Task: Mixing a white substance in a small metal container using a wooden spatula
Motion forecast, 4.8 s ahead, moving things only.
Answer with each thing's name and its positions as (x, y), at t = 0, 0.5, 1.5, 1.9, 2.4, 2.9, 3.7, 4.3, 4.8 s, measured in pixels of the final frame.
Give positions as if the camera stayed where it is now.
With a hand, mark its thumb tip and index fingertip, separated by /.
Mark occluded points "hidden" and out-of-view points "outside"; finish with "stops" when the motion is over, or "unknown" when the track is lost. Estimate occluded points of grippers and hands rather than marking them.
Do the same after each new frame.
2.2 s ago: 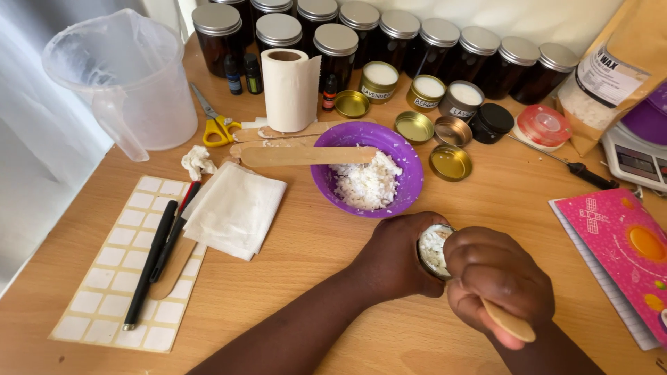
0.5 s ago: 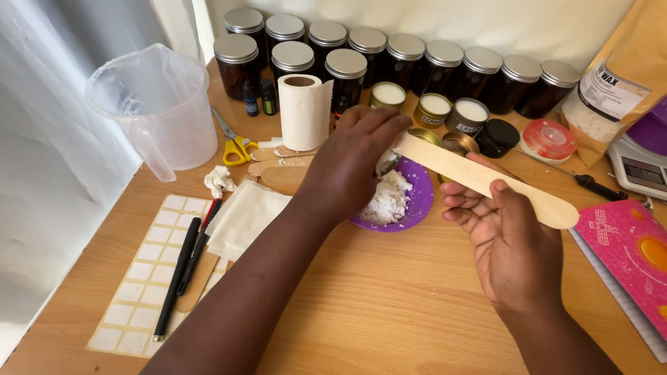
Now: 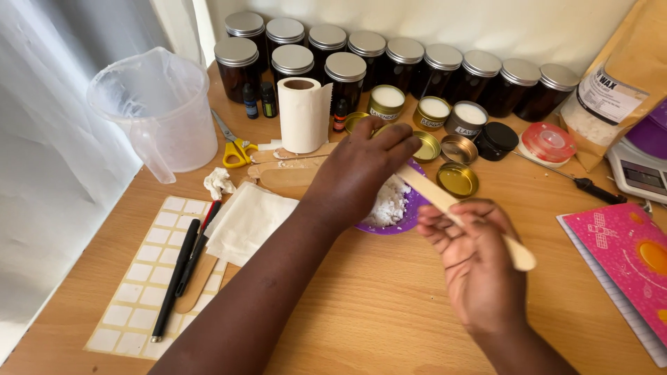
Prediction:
small metal tin of white wax: hidden hidden hidden (396, 133) (395, 130) (398, 131) (395, 128) (393, 126) (386, 153)
pale wooden spatula: (459, 210) (420, 248) (482, 218) (487, 200) (498, 210) (493, 206) (491, 198) (497, 206) (437, 222)
left hand: (384, 163)/(417, 138) (379, 164)/(413, 140) (406, 163)/(440, 148) (402, 159)/(433, 145) (401, 158)/(430, 146) (399, 160)/(436, 144) (396, 160)/(430, 142) (384, 156)/(430, 136) (371, 149)/(416, 122)
right hand: (465, 219)/(457, 212) (412, 263)/(399, 252) (464, 212)/(467, 197) (496, 191)/(481, 193) (494, 201)/(478, 200) (497, 199)/(478, 196) (497, 192)/(476, 188) (508, 202)/(488, 198) (424, 242)/(426, 225)

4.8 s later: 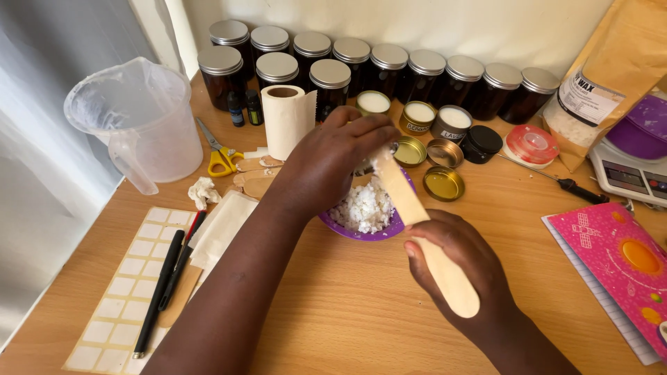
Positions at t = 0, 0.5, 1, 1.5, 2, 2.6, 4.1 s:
small metal tin of white wax: (371, 159) (375, 127) (367, 134) (385, 160) (366, 112) (465, 284) hidden
pale wooden spatula: (421, 227) (474, 207) (508, 210) (465, 211) (470, 210) (487, 192) (409, 231)
darker wooden spatula: (263, 186) (263, 186) (263, 186) (263, 186) (263, 186) (263, 186) (308, 185)
left hand: (356, 155)/(398, 128) (376, 159)/(407, 137) (362, 157)/(377, 102) (374, 161)/(410, 131) (356, 149)/(356, 74) (476, 331)/(441, 238) (264, 167)/(303, 183)
right hand: (409, 248)/(409, 231) (480, 197)/(464, 200) (540, 217)/(516, 219) (465, 209)/(449, 196) (477, 210)/(475, 203) (501, 196)/(493, 193) (410, 251)/(393, 211)

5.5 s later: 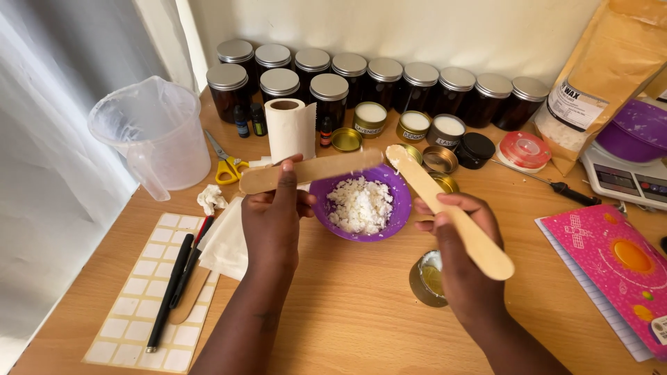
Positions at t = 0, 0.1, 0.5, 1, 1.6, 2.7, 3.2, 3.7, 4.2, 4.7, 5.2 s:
pale wooden spatula: (447, 209) (454, 207) (452, 209) (426, 211) (433, 218) (402, 219) (413, 240) (445, 221) (444, 204) (458, 212) (443, 211)
darker wooden spatula: (312, 170) (310, 164) (314, 179) (336, 189) (318, 186) (322, 189) (302, 182) (297, 182) (323, 189) (304, 182) (327, 190)
left hand: (286, 162)/(303, 156) (291, 163)/(302, 152) (294, 173)/(303, 173) (318, 176)/(335, 188) (288, 174)/(300, 181) (291, 173)/(307, 183) (266, 174)/(281, 179) (262, 170)/(279, 176) (289, 172)/(306, 183) (266, 169)/(282, 177) (295, 177)/(311, 184)
right hand: (441, 216)/(442, 200) (452, 210)/(447, 197) (452, 213)/(450, 206) (440, 210)/(419, 205) (443, 215)/(419, 211) (397, 245)/(390, 222) (415, 252)/(400, 239) (472, 225)/(451, 218) (475, 208)/(453, 197) (476, 220)/(476, 211) (469, 209)/(463, 216)

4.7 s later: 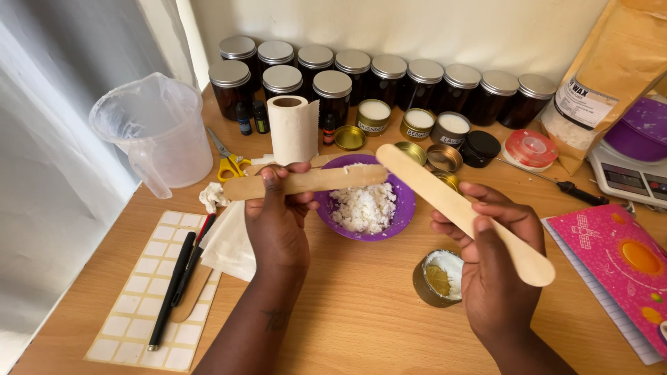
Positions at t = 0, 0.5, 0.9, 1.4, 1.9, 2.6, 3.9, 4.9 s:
pale wooden spatula: (462, 213) (446, 211) (472, 211) (458, 214) (469, 215) (390, 262) (395, 255) (459, 217)
darker wooden spatula: (305, 181) (328, 189) (311, 185) (333, 190) (292, 176) (304, 193) (306, 207) (338, 221)
left hand: (267, 168)/(283, 176) (296, 176)/(312, 183) (276, 170)/(291, 178) (298, 174)/(312, 183) (252, 166)/(275, 172) (274, 195)/(280, 201) (275, 198)/(290, 231) (321, 217)/(320, 242)
right hand: (481, 221)/(480, 212) (473, 210)/(467, 217) (533, 209)/(488, 205) (483, 207)/(469, 211) (510, 210)/(497, 212) (396, 288)/(379, 266) (403, 275)/(381, 255) (478, 204)/(469, 216)

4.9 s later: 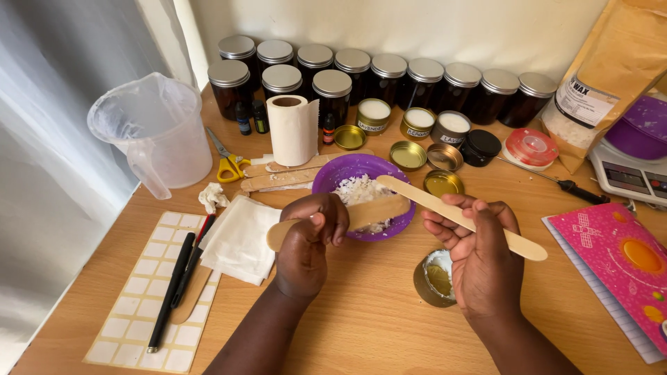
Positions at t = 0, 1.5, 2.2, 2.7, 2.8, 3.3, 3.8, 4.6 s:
small metal tin of white wax: (437, 278) (437, 278) (437, 278) (446, 284) (446, 283) (448, 289) (442, 288) (446, 280)
pale wooden spatula: (460, 217) (554, 216) (504, 234) (527, 249) (534, 251) (519, 283) (491, 315) (492, 261)
darker wooden spatula: (339, 221) (306, 187) stops
left hand: (321, 217)/(320, 242) (307, 202)/(271, 214) (457, 339)/(414, 261) (459, 329)/(433, 250) (458, 323)/(439, 250) (460, 327)/(446, 270) (456, 326)/(448, 270) (469, 334)/(433, 263)
right hand: (479, 203)/(470, 215) outside/(598, 180) (545, 187)/(519, 194) (653, 231)/(569, 227) (647, 240)/(563, 248) (626, 316)/(531, 296) (546, 359)/(491, 320) (584, 250)/(511, 273)

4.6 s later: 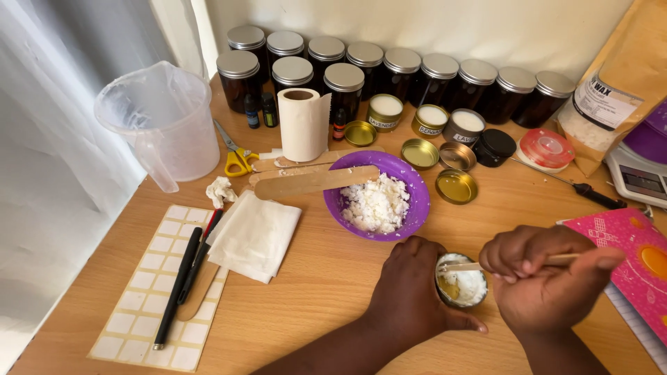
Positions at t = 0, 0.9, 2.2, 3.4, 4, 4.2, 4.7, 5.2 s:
pale wooden spatula: (513, 262) (551, 270) (520, 306) (552, 270) (523, 280) (524, 293) (512, 299) (507, 245)
left hand: (481, 336)/(444, 262) (465, 322)/(452, 244) (462, 322)/(450, 271) (469, 321)/(444, 242) (461, 321)/(453, 270) stops
right hand: (616, 254)/(530, 275) (649, 266)/(582, 283) (578, 349)/(512, 307) (629, 253)/(602, 280) (626, 313)/(544, 294) (627, 342)/(546, 312) (569, 343)/(510, 315) (590, 232)/(519, 255)

